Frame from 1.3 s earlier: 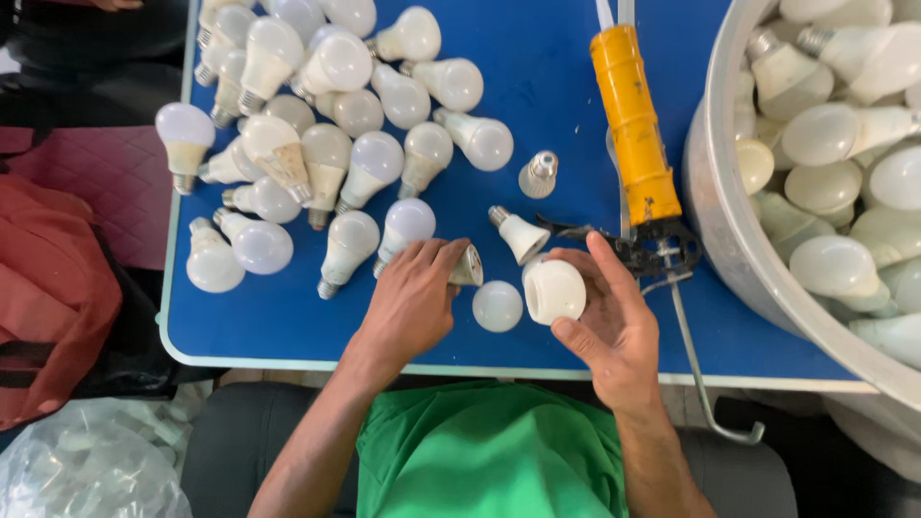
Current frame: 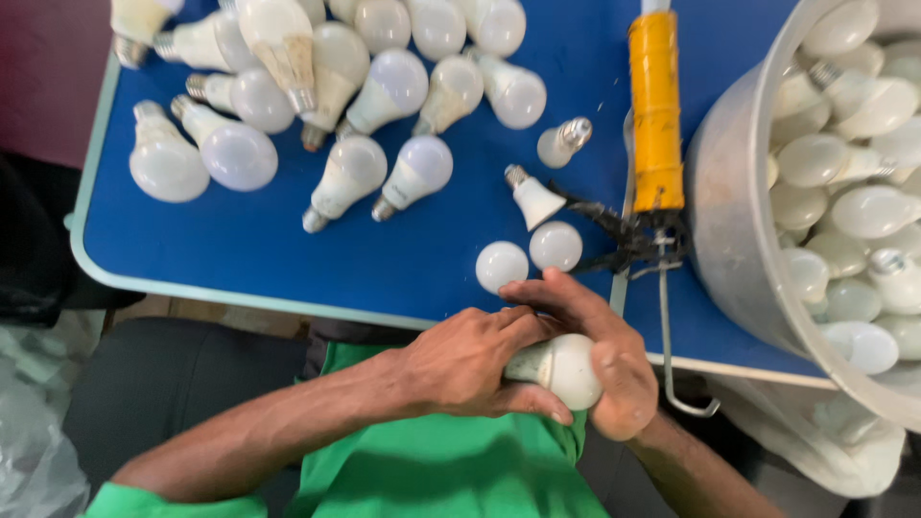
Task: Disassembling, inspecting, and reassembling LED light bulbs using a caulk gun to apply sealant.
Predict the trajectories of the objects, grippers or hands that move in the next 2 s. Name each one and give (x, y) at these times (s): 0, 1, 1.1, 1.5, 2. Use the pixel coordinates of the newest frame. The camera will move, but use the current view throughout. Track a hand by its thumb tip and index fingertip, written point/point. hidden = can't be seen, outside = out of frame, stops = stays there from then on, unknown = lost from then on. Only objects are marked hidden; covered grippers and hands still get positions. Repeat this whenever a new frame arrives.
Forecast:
white plastic bulb dome: (576, 371) (572, 379) (581, 359) (502, 379) (515, 298)
off-white LED bulb base: (530, 366) (542, 374) (546, 362) (479, 382) (493, 302)
left hand: (555, 415)/(560, 329) (547, 341)/(536, 339) (550, 321)/(521, 337) (481, 338)/(460, 369) (496, 257)/(485, 278)
right hand: (603, 348)/(551, 276) (598, 341)/(580, 281) (619, 334)/(608, 261) (497, 412)/(509, 348) (520, 316)/(527, 261)

